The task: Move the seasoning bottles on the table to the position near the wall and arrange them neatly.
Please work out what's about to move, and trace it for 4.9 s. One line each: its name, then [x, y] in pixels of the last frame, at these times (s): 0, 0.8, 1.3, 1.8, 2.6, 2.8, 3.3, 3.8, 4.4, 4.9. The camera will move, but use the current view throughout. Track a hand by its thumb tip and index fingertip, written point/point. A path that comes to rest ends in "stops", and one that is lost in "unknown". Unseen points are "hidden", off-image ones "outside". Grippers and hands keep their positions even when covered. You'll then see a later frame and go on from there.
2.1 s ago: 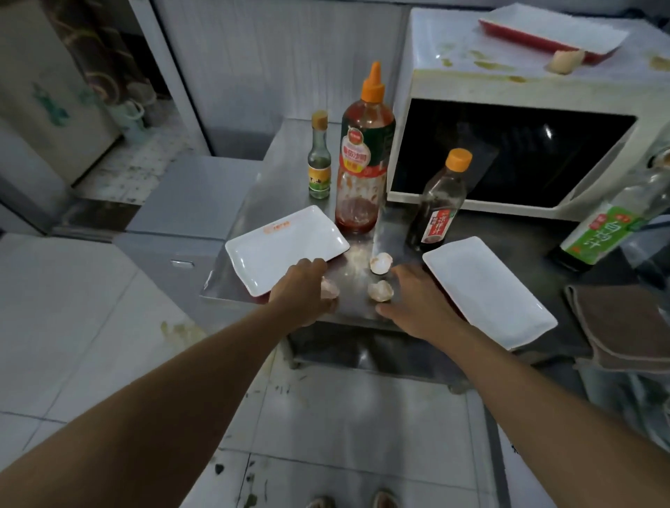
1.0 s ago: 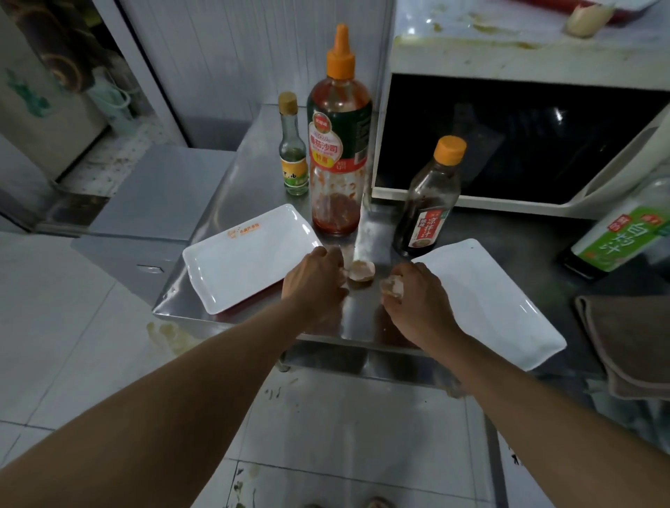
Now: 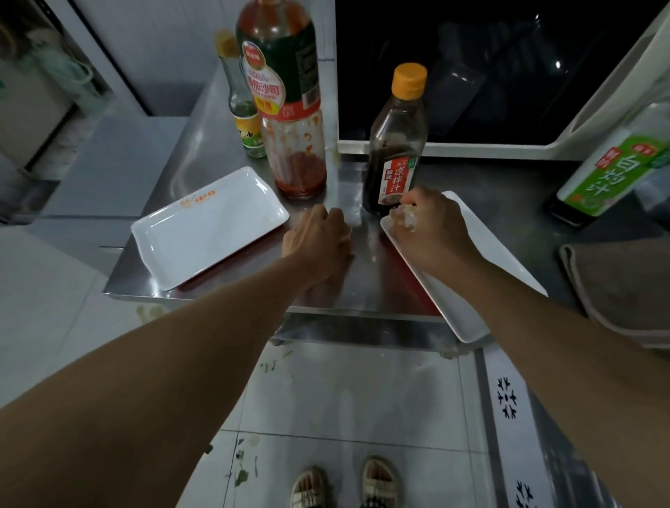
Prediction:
eggshell half with white inside: [341, 228] [338, 228] [326, 181] [344, 74] outside outside outside outside outside outside
eggshell half: [404, 217] [403, 220] [429, 177] [518, 66] outside outside hidden hidden hidden hidden
left hand: [348, 240]/[338, 227] [340, 232]/[333, 221] [333, 193]/[324, 161] [354, 90]/[342, 46] outside outside outside outside outside outside
right hand: [388, 215]/[402, 195] [388, 218]/[402, 193] [418, 192]/[422, 155] [502, 66]/outside outside outside outside outside outside outside

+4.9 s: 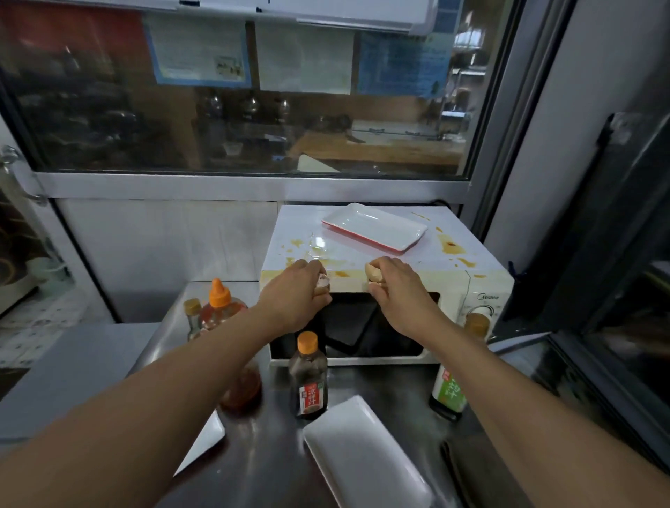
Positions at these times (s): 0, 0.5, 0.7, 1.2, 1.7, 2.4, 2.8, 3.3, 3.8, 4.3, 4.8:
eggshell half with white inside: [322, 282] [306, 368] [341, 439] outside hidden hidden hidden hidden hidden hidden hidden
tan eggshell half: [374, 272] [370, 371] [416, 464] hidden hidden hidden hidden hidden hidden hidden hidden
left hand: [330, 292]/[322, 275] [319, 386]/[320, 358] [355, 459]/[359, 422] outside unknown
right hand: [370, 280]/[369, 265] [373, 384]/[379, 358] [419, 476]/[426, 445] unknown

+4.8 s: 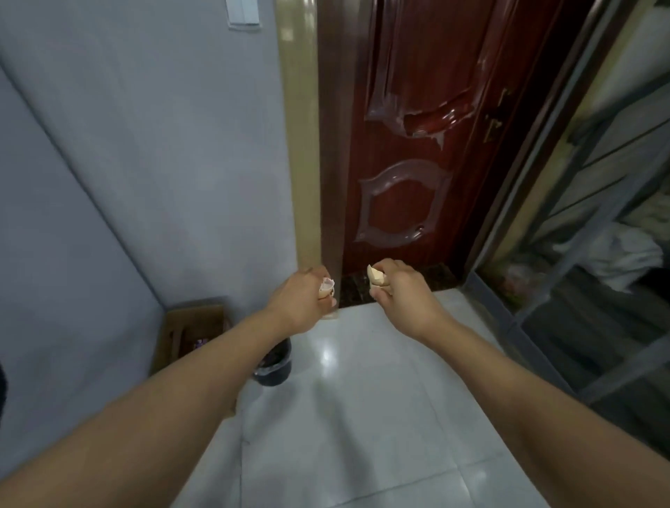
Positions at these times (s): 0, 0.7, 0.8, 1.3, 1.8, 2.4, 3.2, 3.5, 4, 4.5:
eggshell half with white inside: [327, 287] [300, 237] [288, 230] [266, 225] [275, 245] [269, 310] [270, 345] [275, 339] stops
tan eggshell half: [377, 277] [335, 211] [319, 207] [285, 198] [286, 217] [274, 290] [276, 337] [281, 333] stops
left hand: [333, 294]/[327, 283] [301, 245]/[292, 242] [290, 240]/[281, 238] [267, 237]/[259, 236] [276, 257]/[266, 259] [270, 317]/[260, 319] [270, 350]/[257, 351] [271, 345]/[256, 344] [260, 313]/[240, 313] [245, 276]/[220, 274]
right hand: [372, 284]/[371, 269] [327, 230]/[321, 224] [316, 227]/[309, 222] [280, 223]/[273, 219] [281, 242]/[273, 241] [271, 307]/[264, 305] [273, 350]/[260, 345] [278, 341]/[261, 336] [271, 303]/[248, 299] [263, 255]/[234, 251]

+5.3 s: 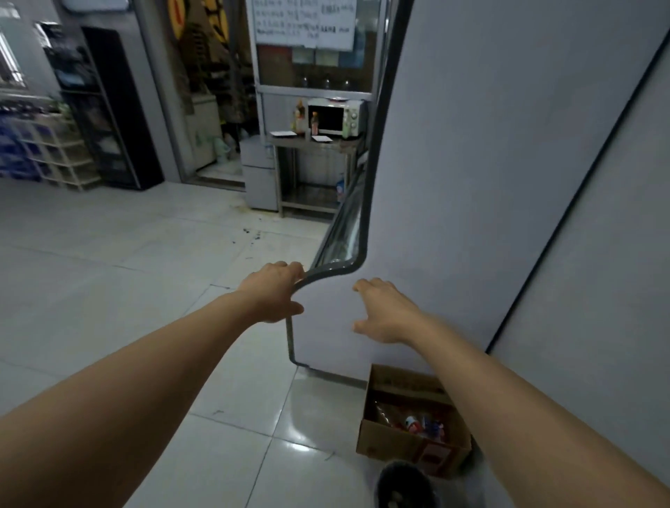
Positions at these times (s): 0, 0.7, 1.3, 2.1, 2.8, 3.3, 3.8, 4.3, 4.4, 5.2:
left hand: [302, 304]/[299, 271] [166, 237]/[170, 210] [151, 192]/[156, 173] [200, 152]/[202, 141] [228, 130]/[231, 122] [249, 117]/[251, 112] [261, 112]/[263, 107] [278, 111]/[281, 107] [282, 110]/[285, 107] [309, 117]/[310, 113]
right hand: [347, 320]/[350, 278] [199, 243]/[207, 209] [173, 195]/[182, 171] [214, 153]/[220, 138] [239, 131]/[245, 120] [263, 118]/[268, 110] [272, 112]/[278, 104] [288, 110]/[295, 103] [292, 110]/[299, 103] [318, 115]/[324, 112]

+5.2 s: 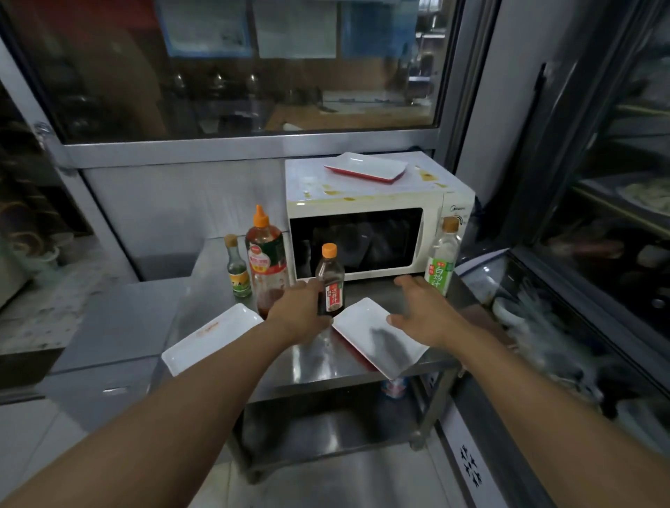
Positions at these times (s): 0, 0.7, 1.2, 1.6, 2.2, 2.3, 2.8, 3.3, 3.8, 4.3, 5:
dark sauce bottle with orange cap and red label: [331, 282] [331, 282] [333, 279] [339, 273] [396, 250] [400, 249] [396, 247] [346, 228] [191, 247] outside [48, 222]
sauce bottle with brown cap and green label: [443, 259] [443, 259] [443, 259] [443, 259] [443, 259] [443, 259] [440, 255] [401, 224] [282, 219] [130, 248] [140, 203]
left hand: [330, 316]/[321, 285] [330, 289]/[321, 263] [336, 286]/[324, 269] [344, 278]/[331, 259] [401, 256]/[387, 235] [405, 255]/[391, 234] [400, 253]/[385, 232] [354, 231]/[331, 214] [199, 247]/[164, 224] [10, 281]/outside [63, 219]/[40, 200]
right hand: [384, 314]/[395, 279] [372, 290]/[384, 267] [374, 290]/[381, 272] [394, 283]/[404, 263] [443, 263]/[465, 245] [440, 264]/[461, 244] [432, 259]/[448, 243] [391, 224]/[412, 208] [263, 219]/[287, 191] [105, 245]/[142, 211] [127, 201]/[150, 182]

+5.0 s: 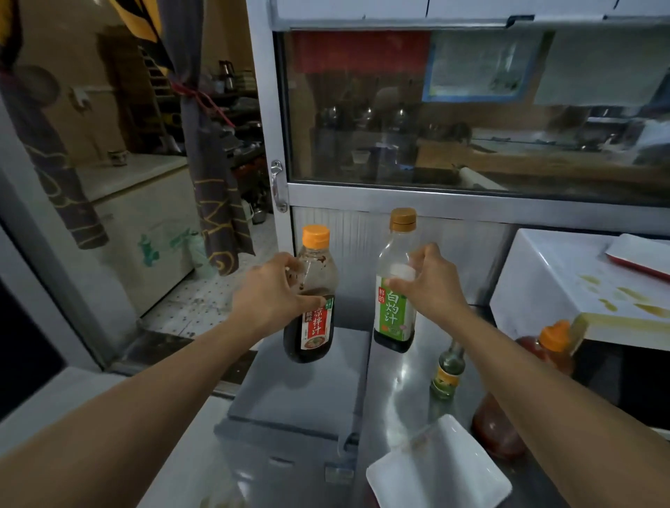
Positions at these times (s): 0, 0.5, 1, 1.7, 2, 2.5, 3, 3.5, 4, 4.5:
dark sauce bottle with orange cap and red label: [311, 296] [346, 260] [361, 259] [403, 263] [405, 266] [402, 266] [397, 267] [405, 270] [411, 272] [432, 273]
sauce bottle with brown cap and green label: [397, 282] [409, 259] [424, 261] [459, 266] [460, 270] [463, 274] [471, 279] [484, 273] [485, 269] [472, 259]
left hand: [326, 296]/[303, 265] [355, 264]/[345, 242] [365, 263]/[365, 243] [406, 270]/[404, 252] [408, 274]/[406, 256] [403, 273]/[404, 255] [399, 277]/[399, 257] [405, 279]/[405, 263] [411, 281]/[412, 264] [435, 280]/[433, 264]
right hand: [383, 277]/[410, 256] [404, 259]/[428, 246] [427, 264]/[450, 255] [463, 274]/[480, 265] [465, 280]/[480, 269] [464, 291]/[496, 285] [445, 307]/[475, 318] [462, 309]/[487, 312] [464, 304]/[487, 308] [457, 308]/[488, 308]

